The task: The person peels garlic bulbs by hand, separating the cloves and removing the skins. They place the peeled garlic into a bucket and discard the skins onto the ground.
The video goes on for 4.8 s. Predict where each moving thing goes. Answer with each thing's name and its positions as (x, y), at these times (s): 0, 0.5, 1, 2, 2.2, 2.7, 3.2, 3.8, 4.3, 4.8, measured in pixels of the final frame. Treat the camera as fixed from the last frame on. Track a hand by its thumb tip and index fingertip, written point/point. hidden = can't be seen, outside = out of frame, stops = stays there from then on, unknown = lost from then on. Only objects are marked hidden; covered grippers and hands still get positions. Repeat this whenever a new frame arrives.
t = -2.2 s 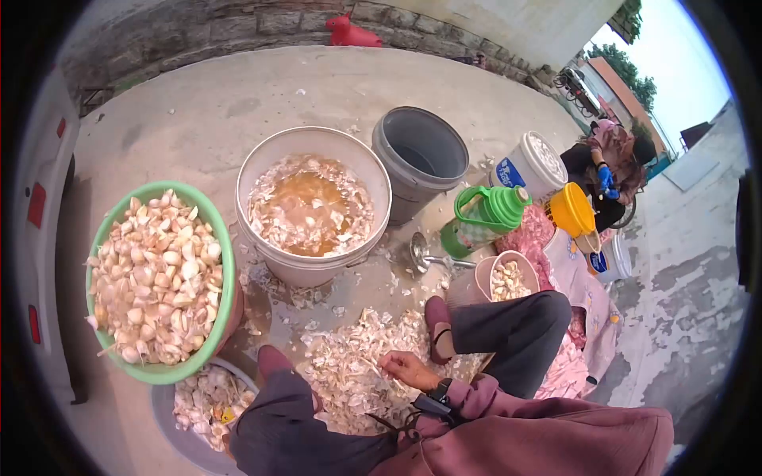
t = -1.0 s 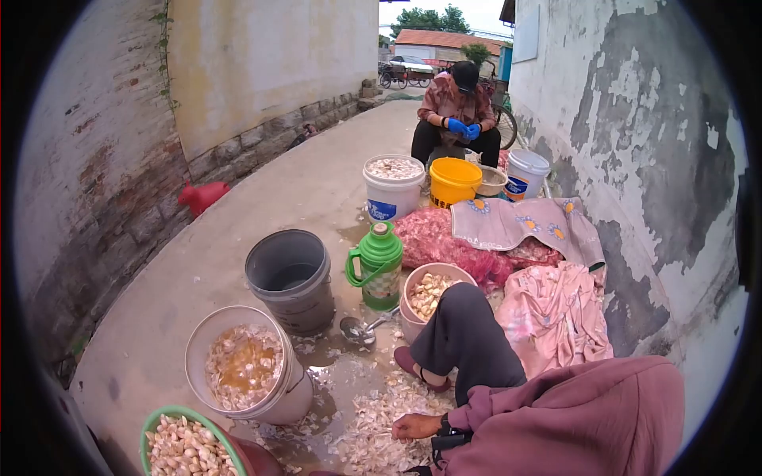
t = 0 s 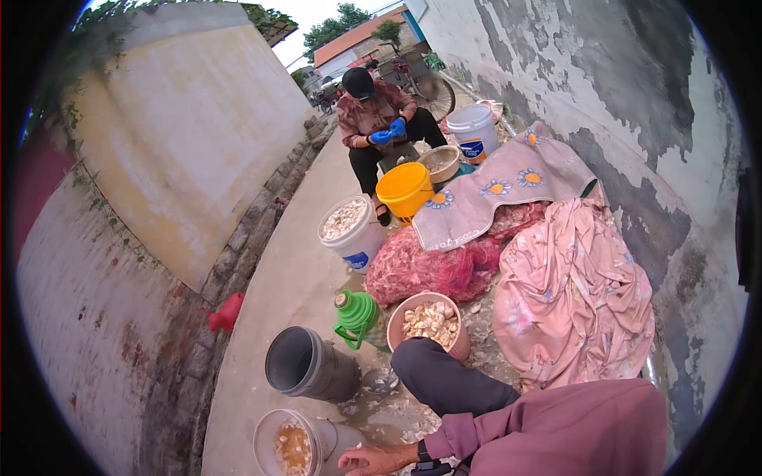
left hand: (393, 471)/(374, 463) (417, 460)/(402, 455) (411, 469)/(396, 465) (411, 466)/(396, 466) (414, 467)/(399, 469) (411, 468)/(398, 469) (415, 469)/(399, 469) (404, 475)/(393, 469) (420, 470)/(403, 466) (422, 467)/(406, 464)
right hand: (350, 472)/(352, 470) (381, 475)/(382, 475) (380, 440)/(391, 450) (403, 468)/(404, 461) (407, 467)/(410, 462) (409, 459)/(411, 460) (411, 464)/(414, 460) (410, 462)/(411, 457) (409, 473)/(427, 467) (409, 469)/(421, 467)

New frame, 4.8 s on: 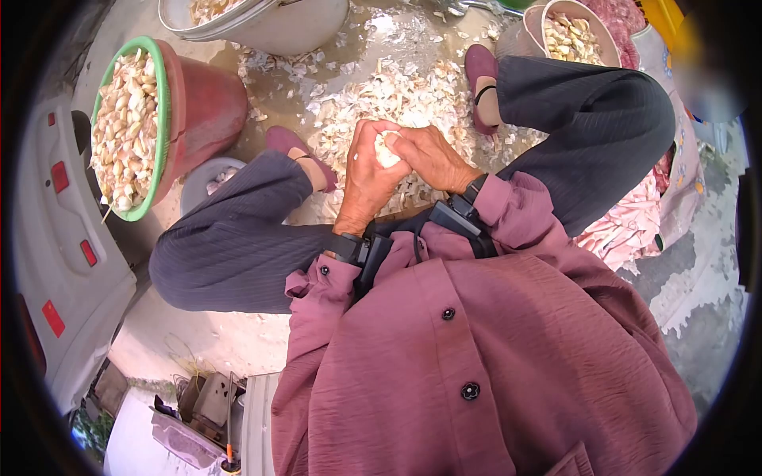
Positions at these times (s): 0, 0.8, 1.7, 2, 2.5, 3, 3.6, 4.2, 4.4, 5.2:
white garlic bulb: (387, 148) (367, 134) (372, 135) (380, 140) (386, 138) (396, 148) (388, 152) (370, 148) (333, 150) (365, 145)
left hand: (406, 158)/(394, 130) (376, 142)/(365, 117) (378, 142)/(367, 116) (385, 133)/(379, 134) (402, 139)/(393, 146) (420, 156)/(406, 148) (409, 163)/(390, 138) (385, 145)/(377, 140) (357, 139)/(351, 136) (365, 135)/(361, 140)
right hand: (392, 144)/(397, 151) (396, 127)/(392, 138) (399, 126)/(388, 139) (401, 115)/(385, 125) (399, 119)/(388, 133) (409, 98)/(400, 117) (393, 137)/(400, 143) (397, 130)/(391, 142) (392, 141)/(390, 145) (395, 139)/(378, 130)

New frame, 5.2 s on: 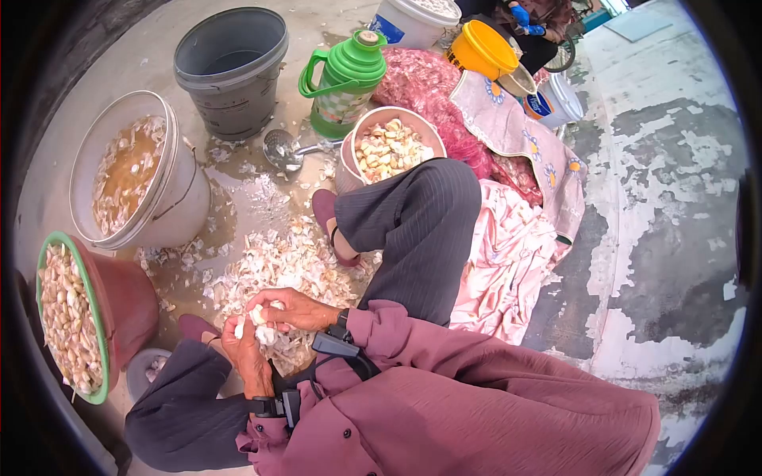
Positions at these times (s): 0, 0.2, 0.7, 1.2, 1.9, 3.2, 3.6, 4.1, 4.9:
white garlic bulb: (246, 324) (236, 333) (260, 321) (254, 323) (247, 322) (247, 308) (253, 312) stops
left hand: (245, 314)/(244, 319) (241, 320)/(236, 325) (269, 317)/(256, 309) (266, 313)/(258, 310) (248, 308)/(246, 314) (264, 316)/(237, 296) (270, 317)/(245, 296) (266, 320)/(249, 304) (258, 313)/(242, 306)
right hand: (261, 315)/(250, 310) (264, 295)/(257, 293) (265, 309)/(266, 309) (264, 303)/(259, 309) (259, 305)/(258, 309) (256, 315)/(268, 315) (248, 320)/(253, 302) (256, 310)/(261, 304) (261, 292)/(262, 299)

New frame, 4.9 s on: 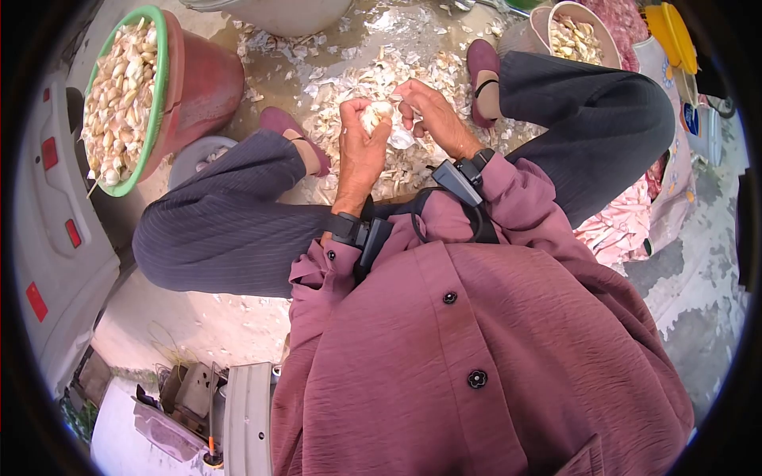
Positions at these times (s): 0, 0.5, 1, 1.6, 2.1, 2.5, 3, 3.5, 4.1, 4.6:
white garlic bulb: (376, 118) (388, 121) (394, 123) (375, 117) (372, 119) (374, 121) (367, 120) (367, 120) (379, 119) (379, 129)
single garlic clove: hidden hidden hidden (423, 109) (421, 114) (418, 116) (414, 117) (425, 106) (442, 105) (439, 107)
left hand: (386, 117)/(367, 104) (401, 128)/(381, 109) (407, 129)/(390, 112) (378, 116)/(361, 98) (381, 118)/(366, 103) (379, 118)/(374, 107) (376, 115)/(367, 112) (374, 112)/(374, 106) (377, 112)/(372, 98) (384, 120)/(383, 116)
right hand: (404, 95)/(397, 105) (396, 100)/(389, 114) (403, 103)/(391, 115) (399, 110)/(401, 107) (403, 112)/(405, 111) (403, 119)/(406, 117) (398, 123)/(402, 121) (409, 111)/(414, 110) (412, 116)/(417, 105) (396, 127)/(402, 125)

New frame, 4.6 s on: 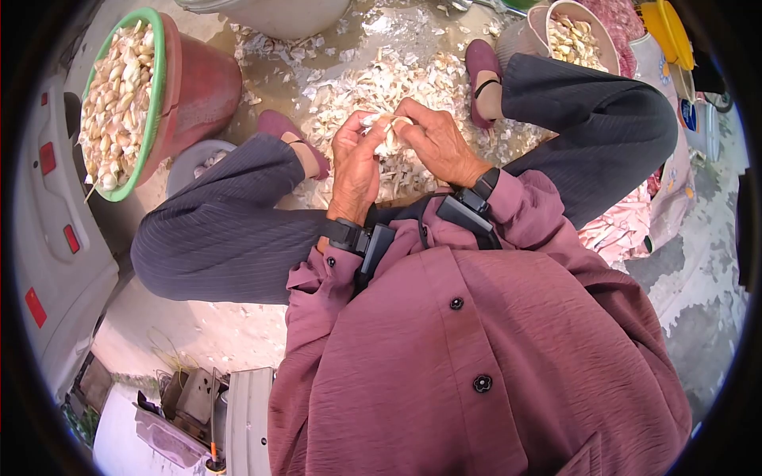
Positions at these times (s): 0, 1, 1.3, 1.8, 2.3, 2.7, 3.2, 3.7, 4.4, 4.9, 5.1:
white garlic bulb: (380, 130) (381, 121) (375, 126) (376, 131) (378, 130) (361, 125) (359, 119) (359, 120) (371, 127) (384, 130) (387, 131)
single garlic clove: (440, 106) (434, 110) (426, 117) (435, 119) (434, 117) (433, 108) (442, 107) (423, 97) (426, 92) (412, 115) (411, 117)
left hand: (385, 120)/(383, 116) (400, 119)/(387, 92) (400, 118)/(390, 105) (397, 120)/(389, 115) (400, 124)/(396, 115) (381, 116)/(366, 112) (378, 117)/(363, 107) (377, 116)/(366, 107) (394, 120)/(386, 108) (404, 127)/(403, 109) (405, 127)/(401, 116)
right hand: (397, 127)/(403, 125) (411, 112)/(396, 104) (402, 116)/(393, 110) (403, 127)/(402, 117) (405, 121)/(407, 120) (400, 121)/(409, 110) (413, 112)/(412, 90) (433, 98)/(411, 79) (423, 98)/(413, 86) (419, 123)/(404, 106) (417, 122)/(411, 107)

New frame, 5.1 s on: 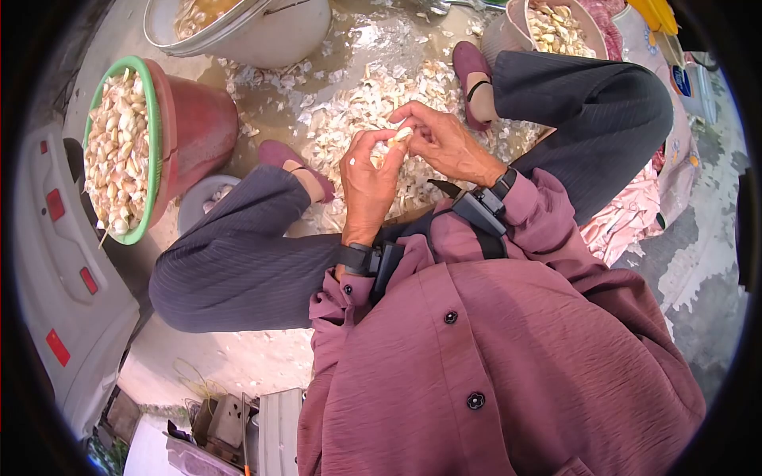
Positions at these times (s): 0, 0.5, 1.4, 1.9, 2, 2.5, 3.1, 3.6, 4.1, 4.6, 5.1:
white garlic bulb: (381, 152) (372, 154) (340, 156) (345, 141) (346, 138) (343, 140) (340, 145) (343, 142) (343, 140) (345, 148) (345, 140)
left hand: (397, 146)/(393, 135) (393, 142)/(390, 146) (354, 137)/(355, 140) (360, 126)/(360, 129) (360, 124)/(361, 127) (356, 125)/(358, 128) (355, 128)/(356, 131) (358, 126)/(358, 130) (358, 125)/(359, 131) (361, 131)/(360, 135) (358, 124)/(359, 129)
right hand: (408, 140)/(401, 125) (411, 142)/(404, 130) (415, 89)/(409, 88) (413, 107)/(414, 98) (410, 110)/(412, 99) (412, 107)/(417, 101) (399, 74)/(391, 91) (395, 112)/(390, 110) (397, 113)/(401, 104) (406, 114)/(407, 113) (395, 110)/(391, 102)

